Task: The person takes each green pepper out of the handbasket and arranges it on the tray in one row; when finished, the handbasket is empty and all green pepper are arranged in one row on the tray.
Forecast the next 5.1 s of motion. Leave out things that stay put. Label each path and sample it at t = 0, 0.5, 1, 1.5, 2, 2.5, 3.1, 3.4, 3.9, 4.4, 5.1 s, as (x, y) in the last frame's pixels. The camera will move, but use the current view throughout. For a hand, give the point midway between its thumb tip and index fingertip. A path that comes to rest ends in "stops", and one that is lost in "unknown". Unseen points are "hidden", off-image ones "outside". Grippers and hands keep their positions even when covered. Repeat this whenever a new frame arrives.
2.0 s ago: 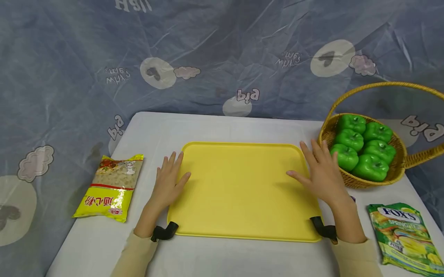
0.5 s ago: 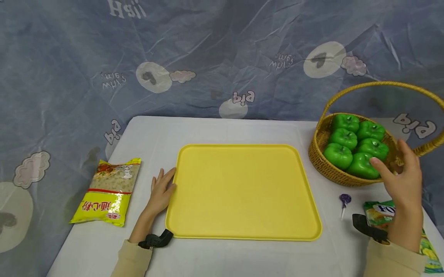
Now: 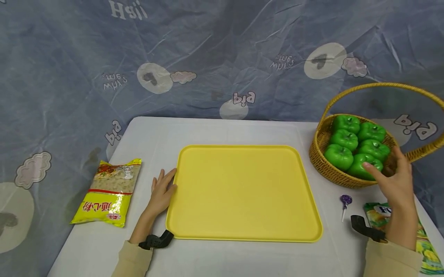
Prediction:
green bell pepper: (364, 166) (364, 166) (364, 166) (365, 166) (377, 163) (363, 152) (243, 148) (208, 154) (187, 158) (182, 161) (182, 162)
right hand: (386, 156) (380, 159) (377, 162) (375, 163) (393, 159) (376, 146) (247, 147) (211, 153) (190, 157) (185, 160) (185, 161)

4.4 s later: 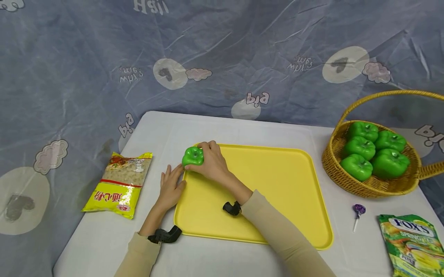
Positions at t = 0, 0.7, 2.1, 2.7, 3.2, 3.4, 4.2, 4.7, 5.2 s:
right hand: (196, 157) (196, 158) (285, 158) (369, 154) (381, 157) (380, 158) (375, 158) (370, 160) (365, 162)

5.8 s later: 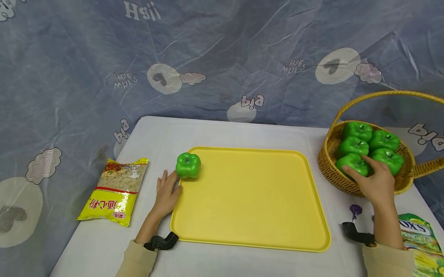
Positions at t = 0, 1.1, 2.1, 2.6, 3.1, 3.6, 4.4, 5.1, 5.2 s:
green bell pepper: (352, 165) (353, 151) (250, 152) (224, 157) (214, 164) (212, 166) stops
right hand: (362, 161) (364, 144) (253, 149) (225, 155) (215, 163) (212, 164) (211, 164) (220, 161) (226, 162)

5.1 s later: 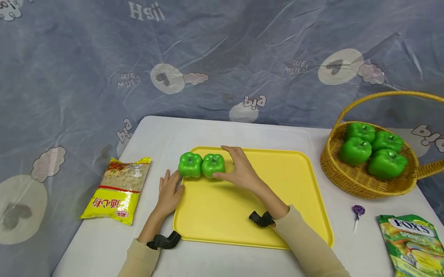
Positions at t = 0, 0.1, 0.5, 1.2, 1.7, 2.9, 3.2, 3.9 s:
green bell pepper: (355, 151) (355, 151) (355, 151) (355, 151) (355, 151) (356, 149) (354, 148) (360, 140)
right hand: (223, 161) (229, 162) (278, 159) (371, 133) (369, 135) (366, 144) (365, 143) (372, 136)

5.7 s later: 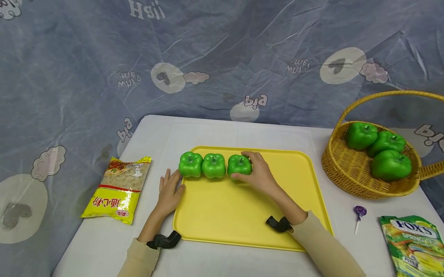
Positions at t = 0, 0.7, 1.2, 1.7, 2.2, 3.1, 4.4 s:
right hand: (242, 164) (241, 164) (244, 165) (271, 159) (360, 145) (409, 148) (397, 159)

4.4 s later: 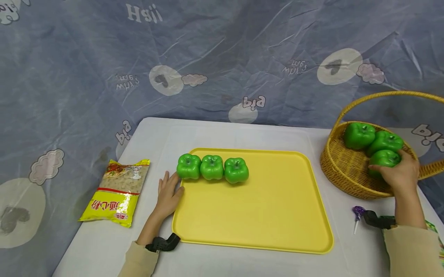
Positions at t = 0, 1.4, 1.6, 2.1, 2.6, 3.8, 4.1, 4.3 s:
green bell pepper: (384, 162) (344, 148) (319, 153) (284, 157) (267, 164) (261, 168) stops
right hand: (395, 159) (349, 143) (324, 147) (285, 155) (270, 163) (265, 168) stops

